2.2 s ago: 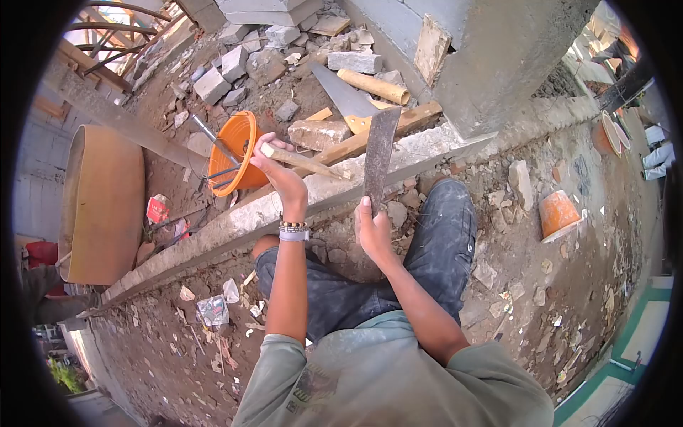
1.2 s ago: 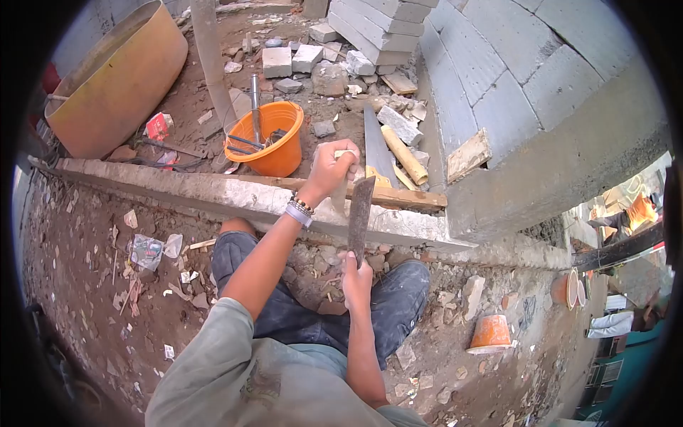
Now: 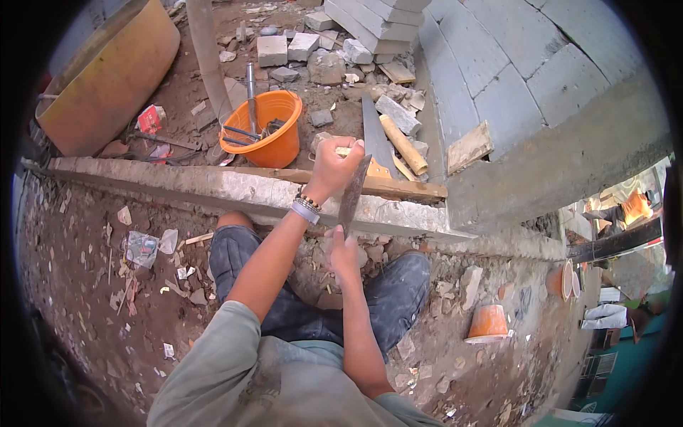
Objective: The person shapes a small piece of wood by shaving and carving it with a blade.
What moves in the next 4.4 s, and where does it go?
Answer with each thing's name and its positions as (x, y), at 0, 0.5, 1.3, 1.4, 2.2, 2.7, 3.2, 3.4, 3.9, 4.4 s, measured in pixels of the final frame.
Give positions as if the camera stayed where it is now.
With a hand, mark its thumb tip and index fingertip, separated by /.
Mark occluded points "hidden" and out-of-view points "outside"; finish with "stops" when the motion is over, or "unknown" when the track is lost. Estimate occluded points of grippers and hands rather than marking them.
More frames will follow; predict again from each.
small wooden stick: (343, 156) (345, 157) (342, 157) (341, 156) (337, 155) (338, 172) (339, 180) (343, 183) (358, 188) (344, 181)
machete with a broad dark blade: (352, 200) (455, 225) (400, 199) (352, 200) (350, 202) (381, 200) (401, 194) (440, 233) (348, 202) (345, 202)
left hand: (361, 144)/(355, 161) (363, 148)/(355, 162) (360, 148)/(353, 162) (359, 145)/(352, 162) (354, 146)/(348, 163) (354, 145)/(344, 164) (344, 146)/(334, 168) (347, 144)/(336, 165) (367, 157)/(354, 175) (354, 153)/(343, 172)
right hand: (337, 227)/(328, 236) (409, 225)/(382, 216) (365, 220)/(346, 226) (334, 227)/(325, 242) (341, 231)/(330, 248) (351, 223)/(345, 235) (374, 221)/(356, 235) (382, 226)/(359, 233) (335, 233)/(326, 249) (328, 232)/(320, 243)

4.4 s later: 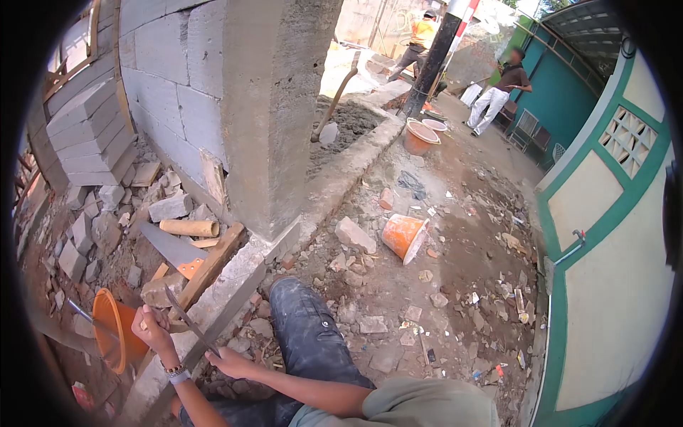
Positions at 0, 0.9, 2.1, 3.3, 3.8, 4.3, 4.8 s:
machete with a broad dark blade: (191, 322) (187, 318) (194, 324) (188, 288) (190, 321) (191, 315) (203, 278)
right hand: (206, 352)/(215, 362) (206, 341)/(209, 355) (212, 331)/(205, 355) (201, 324)/(199, 340) (206, 349)/(212, 363) (206, 345)/(211, 351) (209, 319)/(203, 337)

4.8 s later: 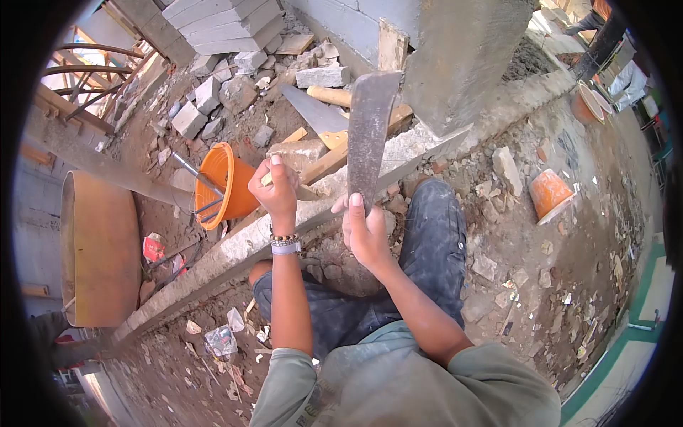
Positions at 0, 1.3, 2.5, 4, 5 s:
machete with a broad dark blade: (367, 147) (330, 193) (319, 196) (317, 193) (358, 153)
left hand: (274, 157)/(282, 181) (273, 154)/(282, 178) (270, 163)/(279, 185) (264, 162)/(274, 184) (260, 168)/(271, 190)
right hand: (357, 196)/(338, 214) (339, 221)/(334, 246) (326, 232)/(331, 246) (325, 228)/(333, 242) (349, 198)/(338, 219)

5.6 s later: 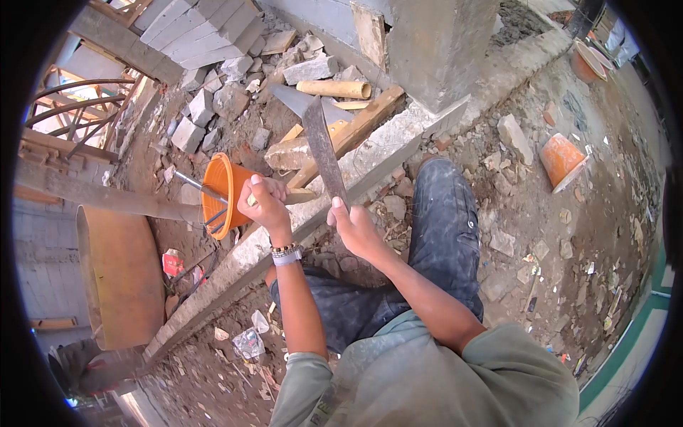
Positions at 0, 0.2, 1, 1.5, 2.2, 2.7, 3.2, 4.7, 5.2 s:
small wooden stick: (288, 196) (288, 197) (287, 199) (279, 184) (282, 190) (281, 196) (281, 198) (271, 201) (269, 203)
machete with a broad dark blade: (326, 158) (313, 179) (322, 187) (331, 186) (329, 189) (321, 189) (318, 179) (319, 168) (315, 172)
left hand: (252, 176)/(268, 195) (250, 175)/(266, 194) (245, 182)/(262, 200) (237, 174)/(253, 168) (253, 175)/(254, 177) (244, 180)/(247, 191) (247, 185)/(250, 196) stops
right hand: (334, 202)/(339, 225) (330, 215)/(339, 231) (336, 223)/(343, 236) (338, 208)/(329, 221) (338, 220)/(337, 228) (334, 219)/(341, 226) (336, 210)/(344, 220) (331, 207)/(330, 214) (326, 210)/(328, 216)

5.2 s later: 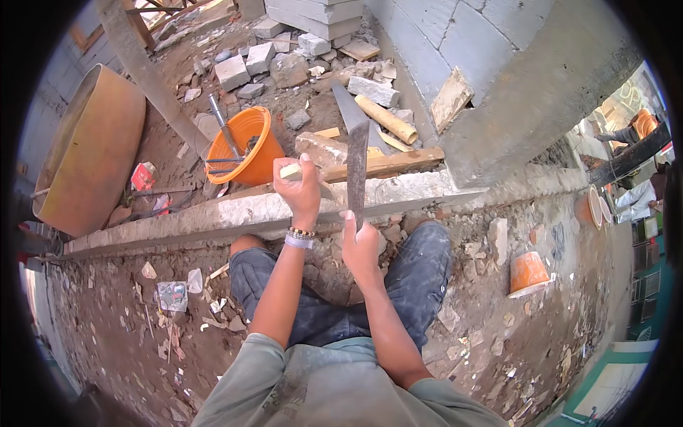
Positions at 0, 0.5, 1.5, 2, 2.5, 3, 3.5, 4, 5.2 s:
machete with a broad dark blade: (356, 179) (361, 181) (355, 174) (362, 182) (358, 201) (374, 197) (357, 188) stops
left hand: (305, 155)/(299, 165) (304, 156)/(299, 166) (301, 157)/(295, 166) (303, 160)/(297, 169) (297, 167)/(291, 171) (293, 161)/(286, 151) (303, 168)/(277, 161) (317, 173)/(293, 159) (313, 185)/(295, 172)
right hand: (349, 216)/(343, 221) (354, 213)/(347, 222) (347, 211)/(343, 220) (350, 218)/(345, 220) (348, 225)/(336, 235) (360, 225)/(351, 231) (345, 226)/(341, 230) stops

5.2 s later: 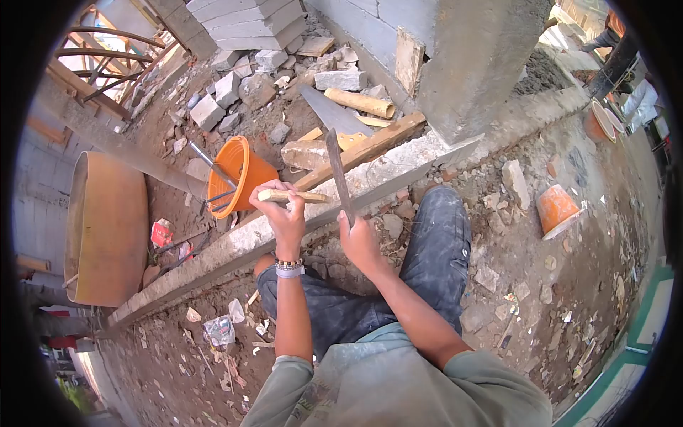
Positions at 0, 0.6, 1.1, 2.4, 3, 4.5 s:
small wooden stick: (295, 196) (291, 201) (301, 185) (299, 171) stops
machete with a broad dark blade: (339, 179) (356, 189) (354, 185) (349, 175) (334, 184) (333, 181)
left hand: (293, 193)/(272, 187) (268, 192)/(261, 187) (282, 171)/(279, 162) (304, 156)/(308, 159) (307, 155)/(310, 157) (302, 155)/(303, 157)

